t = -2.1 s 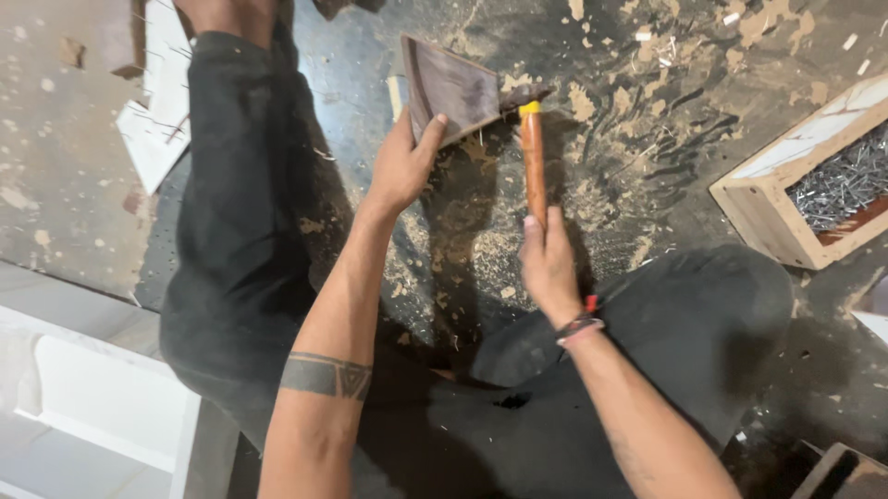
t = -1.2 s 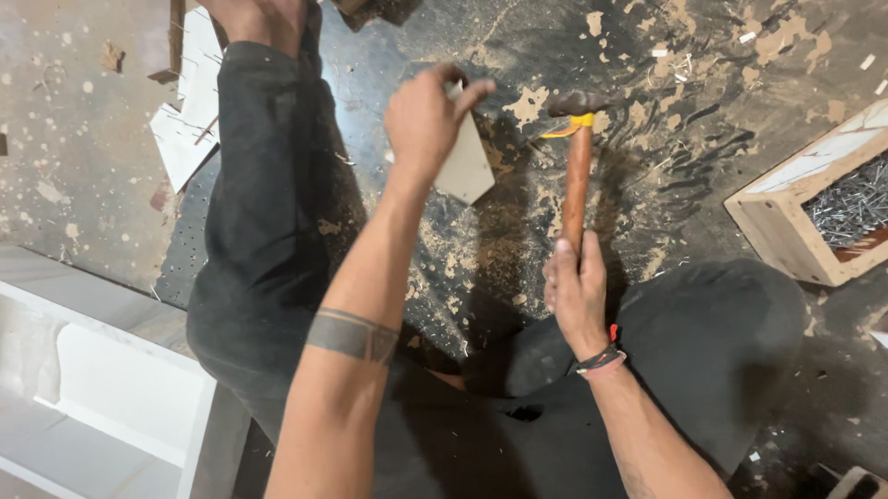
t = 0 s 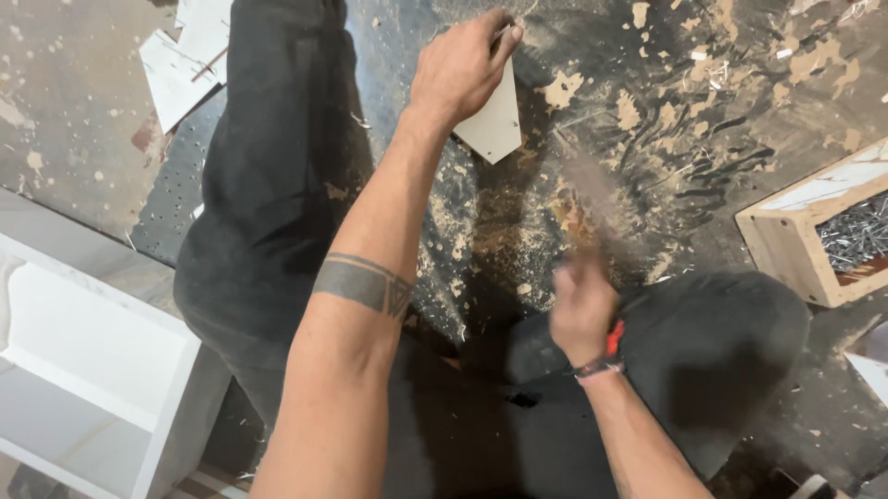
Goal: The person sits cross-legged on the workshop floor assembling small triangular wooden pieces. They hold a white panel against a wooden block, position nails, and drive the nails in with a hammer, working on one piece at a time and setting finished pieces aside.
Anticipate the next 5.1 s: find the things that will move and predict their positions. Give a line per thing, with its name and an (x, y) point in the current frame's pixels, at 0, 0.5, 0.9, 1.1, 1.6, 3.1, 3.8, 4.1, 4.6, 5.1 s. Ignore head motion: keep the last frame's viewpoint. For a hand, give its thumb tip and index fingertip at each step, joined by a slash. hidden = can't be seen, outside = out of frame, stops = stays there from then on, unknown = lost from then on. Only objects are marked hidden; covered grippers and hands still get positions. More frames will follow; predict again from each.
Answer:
white trapezoid wooden assembly: (488, 108) (490, 109) (488, 112) (486, 111) (484, 114) (466, 151) (498, 99) (494, 93) stops
wooden-handled hammer with yellow band: (583, 236) (551, 211) (594, 285) (545, 204) (552, 204) (593, 219) (570, 205) (568, 195) (556, 204) (561, 190)
left hand: (514, 32)/(505, 28) (515, 32)/(504, 26) (517, 34)/(506, 31) (515, 37)/(506, 30) (513, 39)/(500, 32) (466, 149)/(457, 121) (475, 150)/(465, 118) (478, 147)/(469, 120) stops
right hand: (564, 263)/(564, 272) (553, 260)/(555, 264) (558, 287)/(560, 272) (547, 257)/(557, 266) (552, 254)/(545, 268) (567, 237)/(566, 244) (560, 248)/(552, 237) (562, 239)/(557, 244) (547, 242)/(550, 254) (550, 235)/(552, 246)

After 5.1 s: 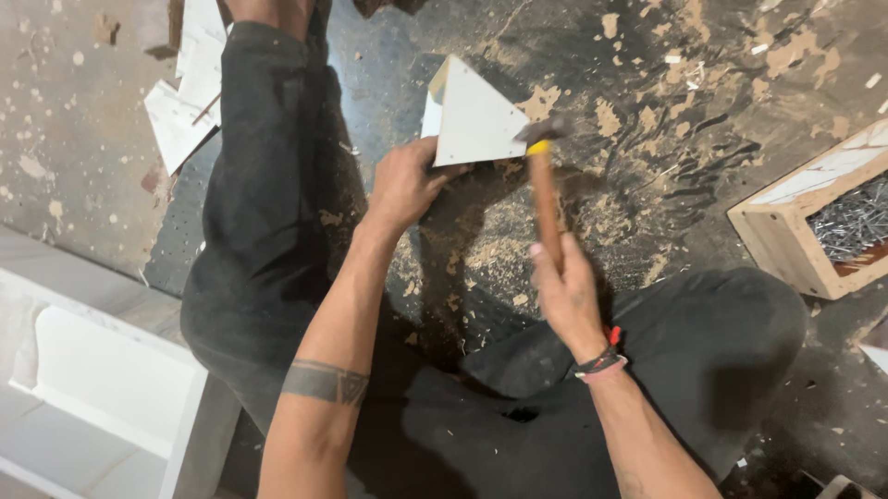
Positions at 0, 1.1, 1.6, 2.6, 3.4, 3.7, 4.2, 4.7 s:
wooden-handled hammer with yellow band: (545, 204) (627, 223) (630, 222) (708, 287) (683, 199) (554, 216) (562, 210) (566, 211)
right hand: (538, 249)/(542, 259) (576, 270)/(572, 269) (576, 271)/(569, 268) (589, 283)/(568, 280) (614, 257)/(599, 270) (536, 254)/(537, 260) (540, 257)/(543, 271) (541, 256)/(542, 266)

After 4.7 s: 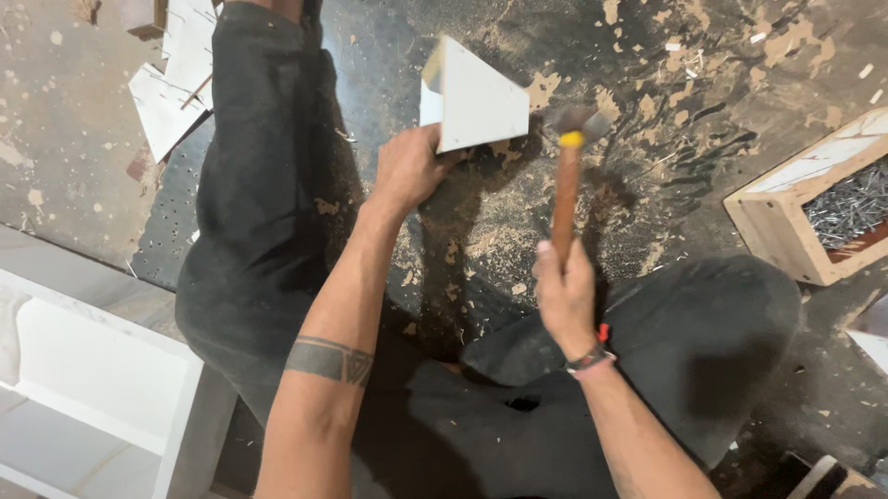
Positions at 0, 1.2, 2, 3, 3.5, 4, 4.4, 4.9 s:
white trapezoid wooden assembly: (472, 98) (470, 101) (477, 104) (475, 109) (479, 114) (479, 116) (487, 131) (483, 138)
wooden-handled hammer with yellow band: (566, 198) (529, 190) (515, 205) (529, 208) (531, 211) (542, 213) (575, 200) (550, 191)
left hand: (462, 155)/(455, 143) (451, 159)/(453, 140) (455, 164)/(457, 147) (462, 166)/(458, 147) (456, 168)/(459, 153) (473, 162)/(458, 138) (470, 171)/(460, 150) (481, 142)/(468, 148)
right hand: (541, 244)/(542, 253) (541, 247)/(536, 259) (528, 246)/(528, 252) (531, 251)/(533, 259) (531, 262)/(537, 275) (537, 259)/(538, 273) (565, 245)/(551, 259) (540, 239)/(540, 251)

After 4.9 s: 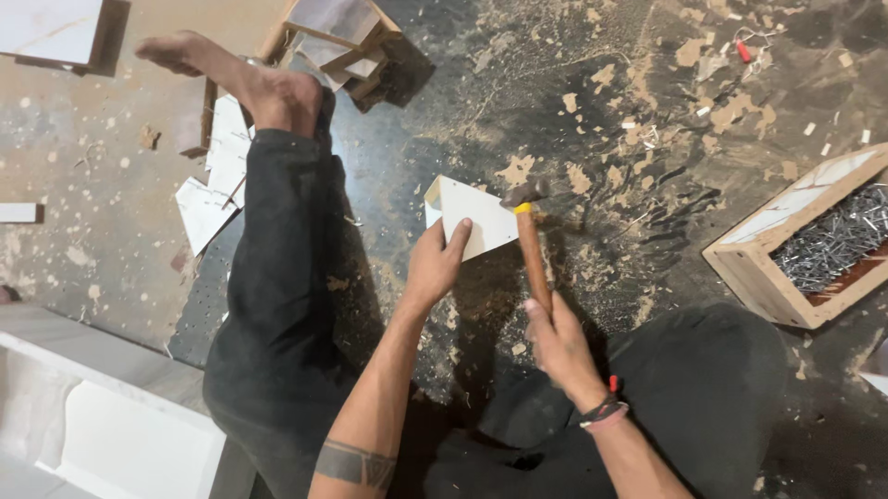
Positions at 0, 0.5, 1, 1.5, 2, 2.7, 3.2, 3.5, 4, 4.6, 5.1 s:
white trapezoid wooden assembly: (469, 218) (467, 217) (462, 219) (462, 223) (462, 223) (462, 220) (460, 212) (450, 209) (444, 206) stops
wooden-handled hammer with yellow band: (533, 259) (538, 263) (533, 262) (527, 265) (521, 264) (664, 262) (656, 224) (493, 212) (487, 197) (586, 159) (575, 156)
left hand: (466, 222)/(458, 226) (462, 222)/(462, 224) (459, 223)/(461, 226) (461, 227)/(460, 229) (463, 232)/(461, 234) (473, 243)/(463, 228) (472, 234)/(462, 220) (467, 229)/(457, 219) (457, 222)/(449, 208) stops
right hand: (528, 305)/(530, 315) (530, 296)/(532, 305) (524, 304)/(526, 317) (529, 298)/(526, 306) (530, 301)/(529, 304) (572, 324)/(546, 308) (580, 307)/(552, 302) (515, 263)/(517, 279) (512, 256)/(515, 267) (536, 249)/(529, 262) (515, 242)/(507, 256)

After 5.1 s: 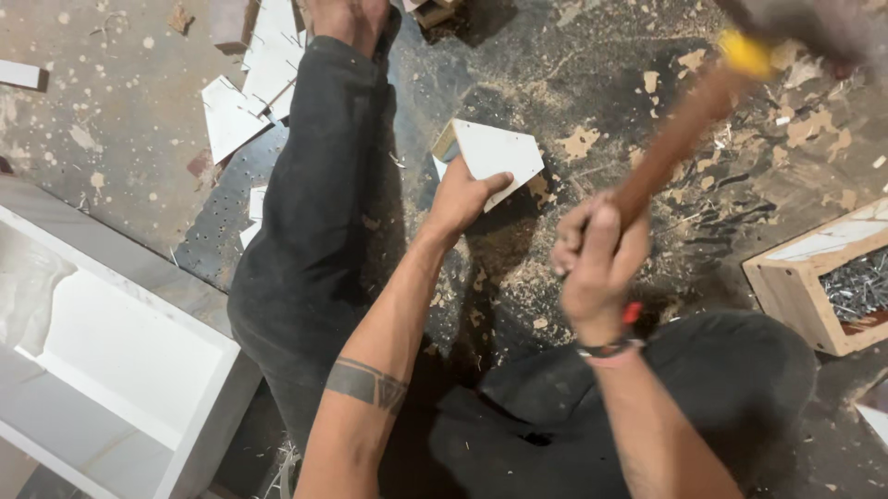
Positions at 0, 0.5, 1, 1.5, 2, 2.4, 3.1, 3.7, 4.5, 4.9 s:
white trapezoid wooden assembly: (490, 159) (492, 160) (483, 157) (492, 170) (496, 112) (526, 152) (543, 147) (544, 143) (548, 125) (544, 135)
wooden-handled hammer with yellow band: (683, 132) (599, 155) (525, 173) (596, 214) (622, 212) (621, 217) (615, 212) (609, 214) (604, 204) (646, 233)
left hand: (507, 179)/(500, 162) (508, 179)/(500, 160) (505, 179)/(503, 164) (467, 127)/(429, 125) (492, 164)/(488, 141) (487, 204)/(486, 190) (535, 169)/(518, 152) (537, 165)/(522, 157) (538, 158)/(520, 139) (520, 187)/(519, 161)
right hand: (593, 210)/(572, 224) (544, 207)/(547, 216) (541, 216)/(546, 223) (578, 251)/(576, 261) (595, 243)/(588, 254) (594, 243)/(588, 252) (587, 238)/(583, 241) (581, 241)/(583, 243) (577, 233)/(577, 235) (612, 271)/(598, 263)

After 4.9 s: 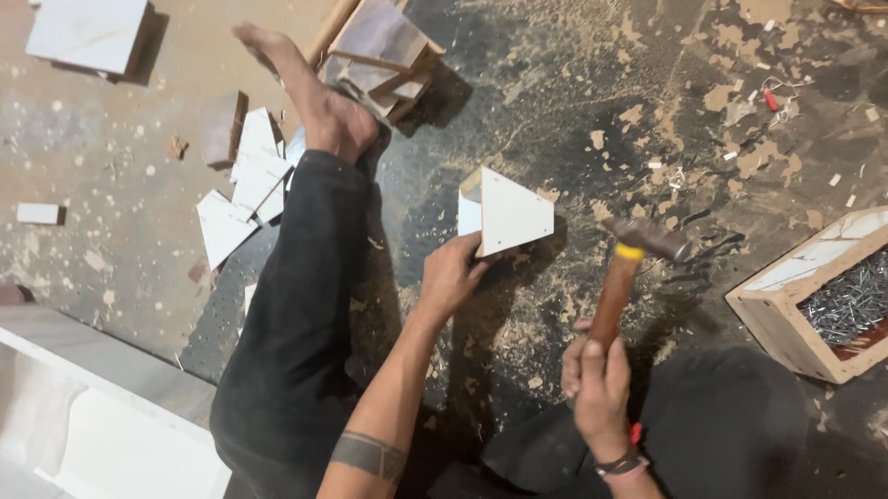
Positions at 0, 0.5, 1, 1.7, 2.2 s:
wooden-handled hammer with yellow band: (613, 295) (737, 380) (708, 345) (583, 297) (668, 322)
right hand: (587, 338)/(575, 328) (635, 387)/(625, 365) (615, 368)/(613, 353) (570, 342)/(570, 351) (590, 350)/(593, 357)

